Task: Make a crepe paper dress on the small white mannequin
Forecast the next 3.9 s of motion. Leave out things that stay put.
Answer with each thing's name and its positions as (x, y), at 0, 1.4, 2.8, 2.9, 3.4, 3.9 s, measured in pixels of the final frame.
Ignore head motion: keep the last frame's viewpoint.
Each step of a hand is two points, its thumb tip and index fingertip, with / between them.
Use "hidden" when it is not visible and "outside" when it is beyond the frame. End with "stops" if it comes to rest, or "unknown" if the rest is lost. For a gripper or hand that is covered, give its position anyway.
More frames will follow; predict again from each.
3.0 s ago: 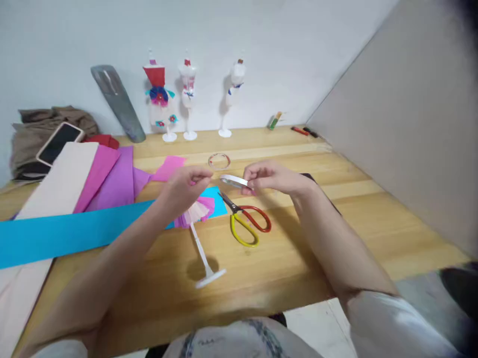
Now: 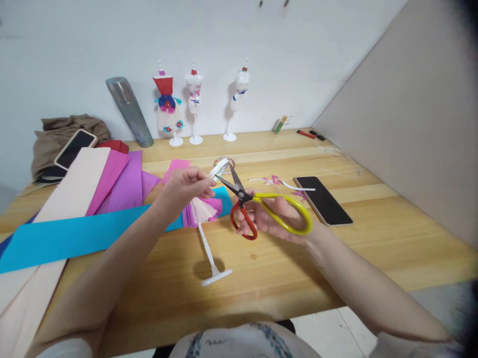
white tape roll: (219, 169) (226, 170) (223, 175) (229, 182) (246, 186) (241, 194)
red and yellow handled scissors: (255, 202) (258, 199) (256, 216) stops
left hand: (219, 182)/(212, 186) (219, 188)/(212, 196) (214, 193)/(206, 198) (217, 199)/(208, 205) (212, 183)/(201, 189) (219, 191)/(210, 194)
right hand: (278, 199)/(246, 206) (265, 195)/(251, 205) (258, 206)/(258, 206) (256, 196)/(252, 177) (257, 201)/(252, 198) (228, 194)/(228, 190)

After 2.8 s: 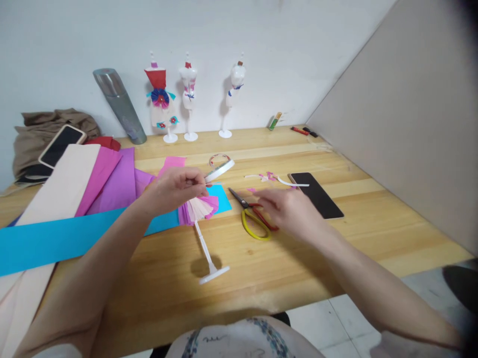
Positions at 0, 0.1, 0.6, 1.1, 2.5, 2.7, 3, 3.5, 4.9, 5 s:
white tape roll: (219, 171) (225, 178) (242, 183) (238, 192) stops
thin strip of white tape: hidden hidden (216, 172) (215, 181) (215, 177) (216, 178) (217, 179) (223, 172) (204, 253) (204, 255)
left hand: (210, 190)/(202, 196) (213, 196)/(204, 202) (207, 180)/(197, 186) (215, 188)/(205, 191) (202, 177)/(201, 186) (205, 179)/(202, 188) (206, 178)/(204, 186) (189, 178)/(192, 176) (173, 180)/(175, 182) (175, 184)/(175, 187)
right hand: (254, 202)/(254, 202) (251, 192)/(248, 173) (253, 197)/(247, 195) (224, 190)/(224, 187) (225, 172)/(230, 180) (222, 176)/(232, 183) (226, 178)/(233, 182) (231, 172)/(239, 178) (213, 247)/(217, 250) (212, 249)/(215, 251)

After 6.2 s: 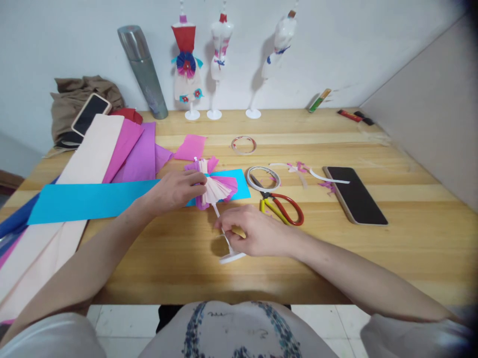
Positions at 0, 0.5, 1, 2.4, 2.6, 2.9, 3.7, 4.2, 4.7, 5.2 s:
left hand: (199, 187)/(199, 194) (198, 187)/(202, 193) (211, 182)/(208, 187) (219, 197)/(222, 204) (223, 204)/(224, 212) (213, 206)/(225, 214) (217, 198)/(219, 200) (208, 197)/(197, 202) (206, 192)/(201, 201) (205, 201)/(208, 206)
right hand: (231, 234)/(234, 241) (231, 234)/(228, 242) (232, 237)/(228, 243) (232, 238)/(234, 246) (231, 240)/(233, 248) (230, 242)/(232, 250) (230, 243)/(232, 249) (230, 242)/(230, 249) (228, 238)/(228, 247) (220, 205)/(223, 216)

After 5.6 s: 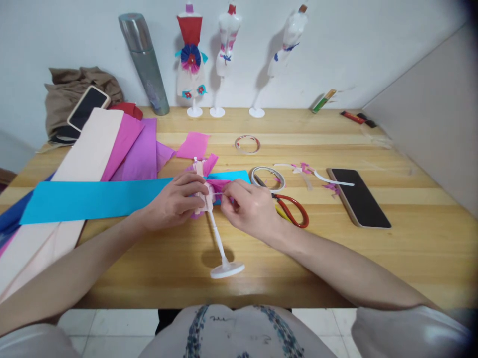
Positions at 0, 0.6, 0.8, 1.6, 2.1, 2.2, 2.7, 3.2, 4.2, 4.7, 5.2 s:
thin strip of white tape: (217, 195) hidden hidden hidden hidden hidden hidden hidden (222, 190) (236, 173) (250, 154)
left hand: (202, 201)/(202, 209) (203, 202)/(203, 210) (203, 202)/(207, 210) (204, 203)/(209, 212) (204, 204)/(207, 213) (205, 203)/(207, 212) (203, 202)/(208, 211) (202, 203)/(207, 211) (213, 192)/(216, 202) (227, 191)/(215, 198) (218, 195)/(214, 204)
right hand: (227, 195)/(225, 202) (226, 199)/(225, 207) (225, 207)/(225, 217) (219, 205)/(218, 212) (220, 205)/(216, 210) (220, 205)/(216, 210) (219, 200)/(219, 207) (219, 202)/(218, 207) (232, 193)/(233, 200) (237, 182)/(239, 188) (256, 155)/(261, 166)

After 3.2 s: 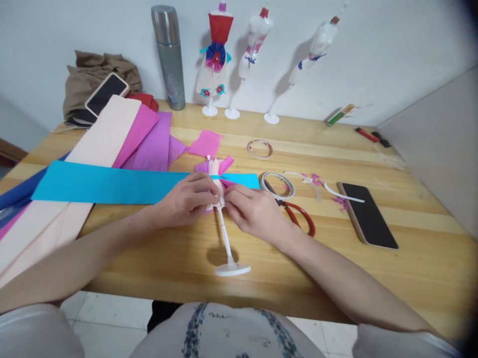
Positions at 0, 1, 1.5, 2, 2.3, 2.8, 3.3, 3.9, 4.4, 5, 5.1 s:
small white mannequin in pink and cream paper dress: (220, 208) (223, 206) (222, 207) (222, 207) (221, 207) (217, 204) (221, 198) (223, 203) (223, 206) (231, 202) (231, 202)
thin strip of white tape: hidden (235, 189) (251, 173) (268, 156) (283, 159) hidden hidden (219, 207) (218, 210) (221, 213) (229, 203)
left hand: (213, 199)/(218, 207) (226, 189)/(227, 200) (238, 190)/(225, 197) (228, 193)/(224, 202) (229, 190)/(228, 199) (223, 195)/(216, 202) (211, 192)/(210, 202) (208, 199)/(207, 206) (200, 208)/(209, 215) (226, 199)/(217, 208) (226, 193)/(216, 203)
right hand: (229, 201)/(227, 206) (243, 193)/(245, 201) (249, 182)/(251, 189) (274, 158)/(278, 169) (283, 163)/(285, 175) (222, 238)/(222, 246) (228, 235)/(226, 237) (232, 205)/(235, 213) (226, 211)/(232, 221) (231, 218)/(233, 228) (239, 209)/(241, 218)

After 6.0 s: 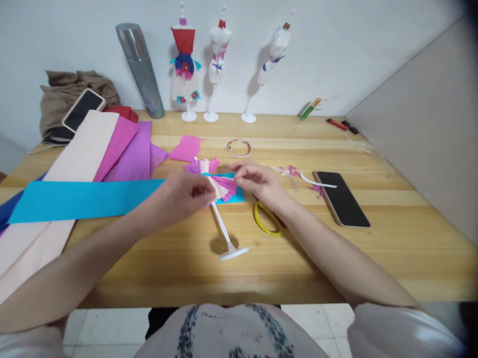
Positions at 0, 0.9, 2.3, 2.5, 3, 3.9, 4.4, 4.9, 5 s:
thin strip of white tape: (222, 178) (239, 165) (231, 181) (230, 180) hidden hidden hidden hidden hidden
left hand: (215, 196)/(210, 202) (219, 173)/(217, 180) (221, 177)/(220, 183) (221, 177)/(222, 182) (215, 169)/(219, 171) (213, 175)/(212, 181) (213, 175)/(215, 177) (211, 175)/(220, 177) (212, 176)/(220, 179)
right hand: (234, 181)/(237, 184) (246, 170)/(245, 173) (233, 181)/(234, 187) (233, 181)/(238, 189) (233, 181)/(237, 190) (232, 181)/(234, 190) (230, 182)/(227, 189) stops

